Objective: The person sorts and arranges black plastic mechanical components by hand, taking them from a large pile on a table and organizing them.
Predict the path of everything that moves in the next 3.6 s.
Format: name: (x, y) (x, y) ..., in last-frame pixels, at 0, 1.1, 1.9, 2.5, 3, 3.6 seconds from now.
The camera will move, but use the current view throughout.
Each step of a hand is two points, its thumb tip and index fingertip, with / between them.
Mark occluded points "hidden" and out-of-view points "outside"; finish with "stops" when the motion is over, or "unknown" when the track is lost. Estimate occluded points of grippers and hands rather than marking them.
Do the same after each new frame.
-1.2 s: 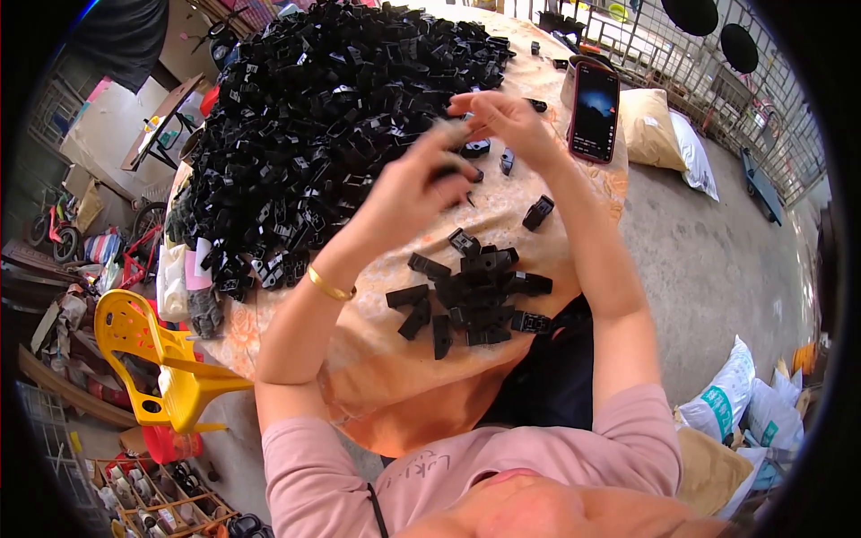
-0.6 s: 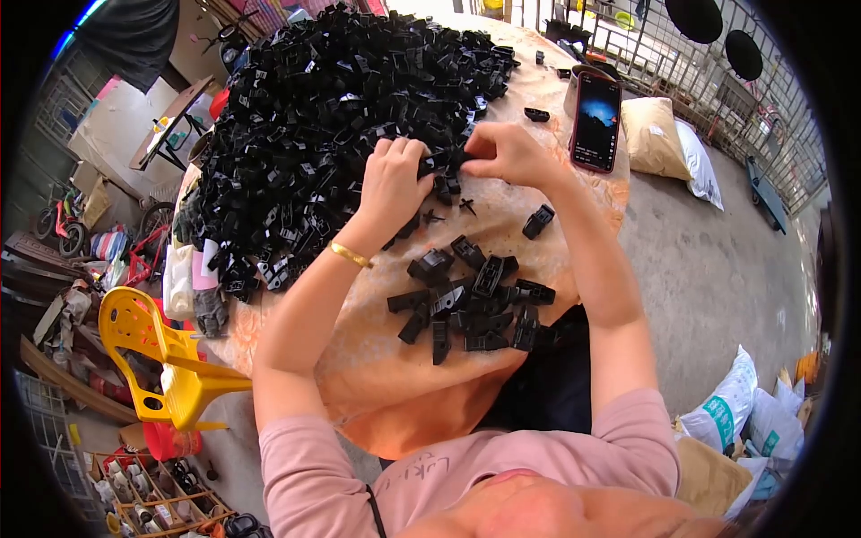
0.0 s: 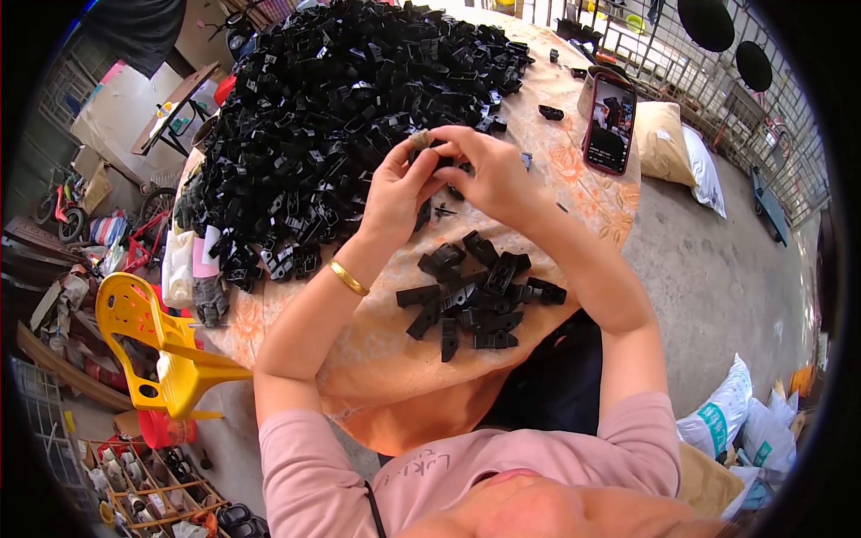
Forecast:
black plastic clip housing: (448, 161) (467, 286) hidden hidden hidden hidden
black plastic clip housing: hidden (473, 168) (432, 161) (428, 164) (426, 165) (421, 169)
left hand: (430, 152)/(434, 140) (458, 192)/(451, 169) (420, 143)/(416, 146) (408, 136)/(426, 153) (409, 136)/(425, 167) (433, 159)/(434, 189)
right hand: (440, 171)/(436, 133) (457, 181)/(458, 159) (434, 177)/(443, 157) (442, 168)/(432, 147) (444, 172)/(436, 116) (438, 183)/(422, 139)

